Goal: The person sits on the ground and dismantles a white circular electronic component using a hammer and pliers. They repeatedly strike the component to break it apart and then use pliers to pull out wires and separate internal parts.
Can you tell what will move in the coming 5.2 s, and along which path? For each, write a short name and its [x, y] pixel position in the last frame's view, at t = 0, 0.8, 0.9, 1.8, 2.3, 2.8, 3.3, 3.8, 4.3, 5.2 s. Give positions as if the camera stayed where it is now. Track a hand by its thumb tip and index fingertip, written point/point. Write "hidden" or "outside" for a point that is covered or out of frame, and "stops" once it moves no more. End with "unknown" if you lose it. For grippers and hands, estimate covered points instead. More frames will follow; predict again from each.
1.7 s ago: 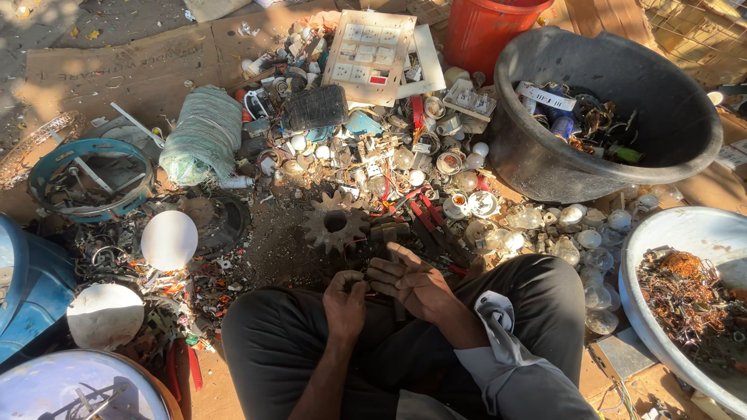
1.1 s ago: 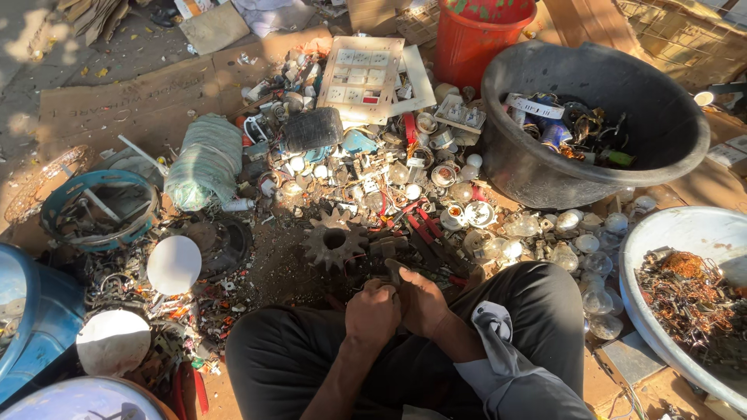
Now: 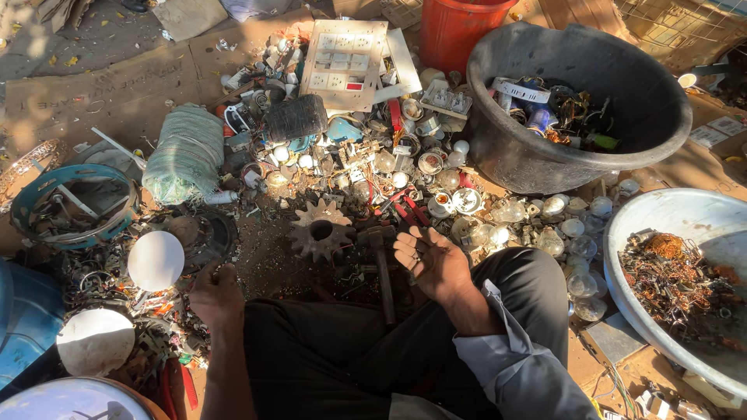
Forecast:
metal hammer with dark handle: [383, 268] [383, 268] [383, 268] [383, 268] [383, 268] [377, 278] [379, 271] [374, 248] [354, 244] [351, 250]
small bunch of thin red wires: [219, 271] [306, 274] [306, 276] [337, 290] [341, 280] [309, 257] [303, 249] [322, 262] stops
left hand: [228, 265]/[220, 264] [309, 273]/[310, 264] [309, 273]/[309, 266] [337, 274]/[337, 293] [342, 280]/[343, 278] [311, 258]/[320, 264] [300, 254]/[309, 260] [322, 268]/[321, 276] stops
right hand: [438, 229]/[419, 229] [618, 257]/[624, 240] [559, 254]/[560, 235] [351, 287]/[341, 280] [348, 280]/[351, 258] [372, 250]/[373, 246] [374, 274]/[382, 272] [369, 267]/[379, 251] [357, 266]/[364, 239] [355, 272]/[361, 245]

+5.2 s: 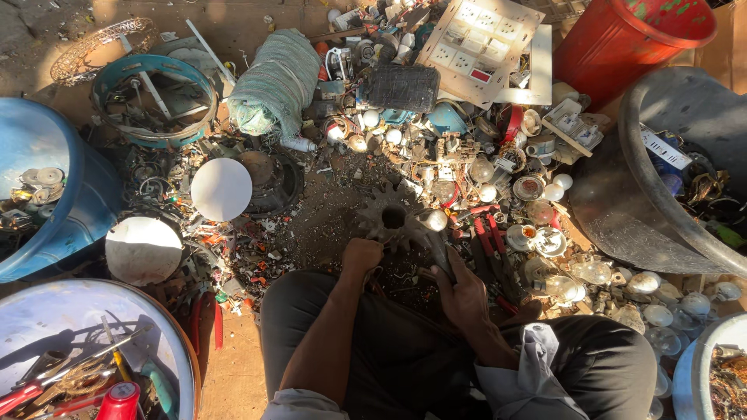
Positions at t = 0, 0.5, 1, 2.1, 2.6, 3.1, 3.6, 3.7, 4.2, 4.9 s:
metal hammer with dark handle: [439, 249] [433, 246] [419, 252] [448, 280] stops
small bunch of thin red wires: [381, 243] [381, 242] [381, 245] [418, 258] [421, 256] [423, 260] [423, 252] [422, 252] [421, 250] [428, 258]
left hand: [379, 250]/[376, 253] [379, 249]/[376, 254] [379, 250]/[374, 255] [415, 252]/[410, 252] [412, 252]/[402, 260] [417, 255]/[407, 262] [412, 247]/[409, 254] [412, 247]/[409, 255] [413, 246]/[410, 255] [421, 258]/[410, 269]
right hand: [432, 271]/[445, 245] [430, 269]/[443, 241] [424, 272]/[435, 247] [427, 267]/[425, 268] [429, 267]/[430, 268] [435, 265]/[430, 267] [434, 267]/[429, 268] [438, 264]/[432, 264] [447, 256]/[442, 255] [459, 249]/[455, 248]

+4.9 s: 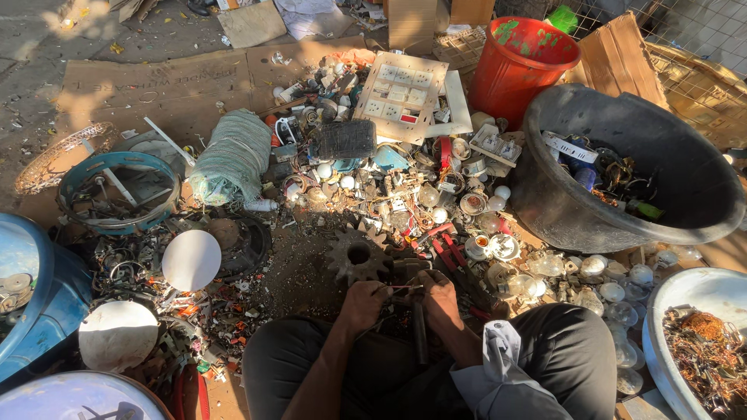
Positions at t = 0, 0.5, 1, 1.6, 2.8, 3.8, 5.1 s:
pliers with pink-red and black handles: [431, 233] [431, 233] [431, 233] [431, 233] [431, 233] [433, 231] [413, 297]
small bunch of thin red wires: [396, 288] [376, 273] [385, 281] [391, 289] [362, 274] [363, 272] [358, 267]
left hand: [389, 289]/[381, 302] [366, 277]/[373, 281] [376, 283]/[378, 296] [384, 289]/[384, 303] [358, 281]/[364, 275] [358, 278]/[365, 277] [352, 272]/[360, 274]
right hand: [422, 274]/[419, 273] [440, 264]/[437, 260] [407, 277]/[401, 277] [416, 274]/[412, 276] [416, 278]/[420, 271] [421, 259]/[422, 243] [417, 320]/[402, 292]

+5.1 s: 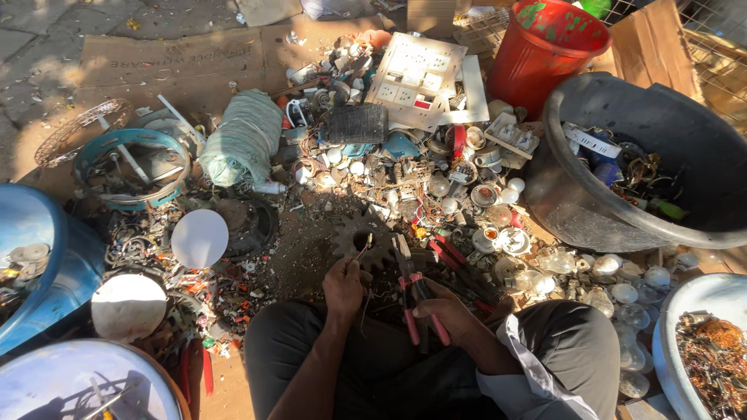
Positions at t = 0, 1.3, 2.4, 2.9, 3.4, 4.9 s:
pliers with pink-red and black handles: [413, 288] [395, 287] [401, 291] [399, 293] [393, 284] [398, 306]
small bunch of thin red wires: [360, 255] [358, 269] [375, 269] [377, 271] [366, 260] [374, 271]
left hand: [354, 261]/[362, 262] [348, 258]/[361, 263] [372, 270]/[370, 266] [376, 273]/[373, 268] [362, 265]/[365, 276] [365, 269]/[375, 269]
right hand: [418, 311]/[403, 282] [406, 316]/[405, 303] [407, 314]/[402, 303] [402, 312]/[395, 299] [398, 310]/[399, 301] [405, 321]/[406, 312]

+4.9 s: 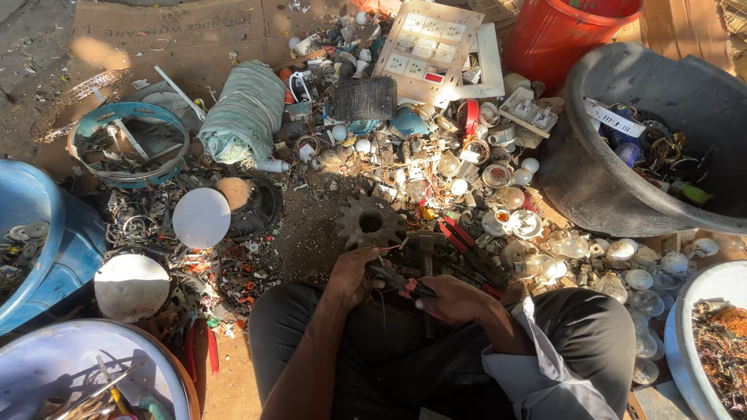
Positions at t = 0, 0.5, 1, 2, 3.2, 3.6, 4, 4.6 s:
pliers with pink-red and black handles: [411, 288] [412, 285] [419, 279] [423, 285] [381, 275] [387, 280] [393, 276] [411, 266]
small bunch of thin red wires: [385, 252] [366, 247] [376, 251] [382, 262] [351, 237] [358, 235] [366, 242] [362, 242]
left hand: [376, 249]/[386, 250] [368, 250]/[370, 246] [370, 254]/[372, 247] [382, 269]/[388, 260] [354, 242]/[353, 236] [355, 241]/[358, 236] [365, 244]/[367, 238] [364, 247]/[367, 239]
right hand: [416, 304]/[417, 295] [417, 300]/[424, 295] [426, 296]/[428, 286] [431, 301]/[427, 288] [389, 293]/[386, 286] [392, 299]/[389, 293] [392, 293]/[388, 287] [401, 275]/[398, 272]

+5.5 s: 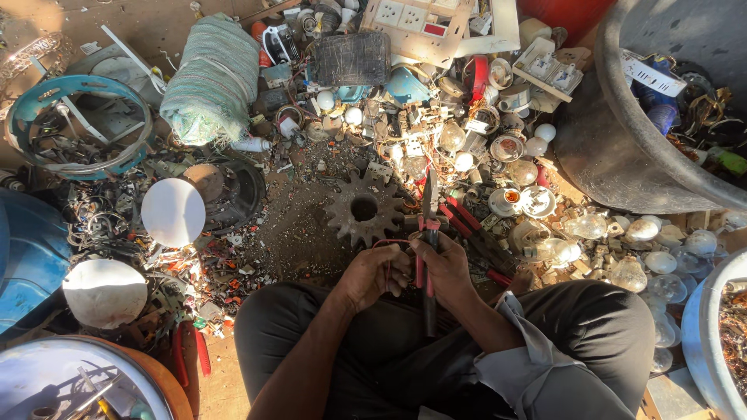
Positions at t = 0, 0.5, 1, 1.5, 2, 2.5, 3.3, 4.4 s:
pliers with pink-red and black handles: [427, 231] [478, 213] [479, 223] [464, 219] [423, 257] [424, 267] [417, 270] [405, 266]
small bunch of thin red wires: [391, 247] [428, 204] [443, 201] [422, 207] [391, 258] [354, 239] [359, 232] [390, 221]
left hand: [390, 245]/[404, 261] [354, 228]/[362, 231] [458, 88]/[460, 93] [389, 175]/[393, 191] [401, 260]/[405, 258] [360, 234]/[367, 232] [374, 238]/[377, 233] [382, 245]/[382, 245]
right hand: [418, 241]/[414, 244] [465, 214]/[461, 212] [471, 220]/[462, 222] [454, 218]/[446, 219] [419, 260]/[411, 255] [423, 288]/[415, 281] [435, 302]/[423, 269] [399, 291]/[411, 272]

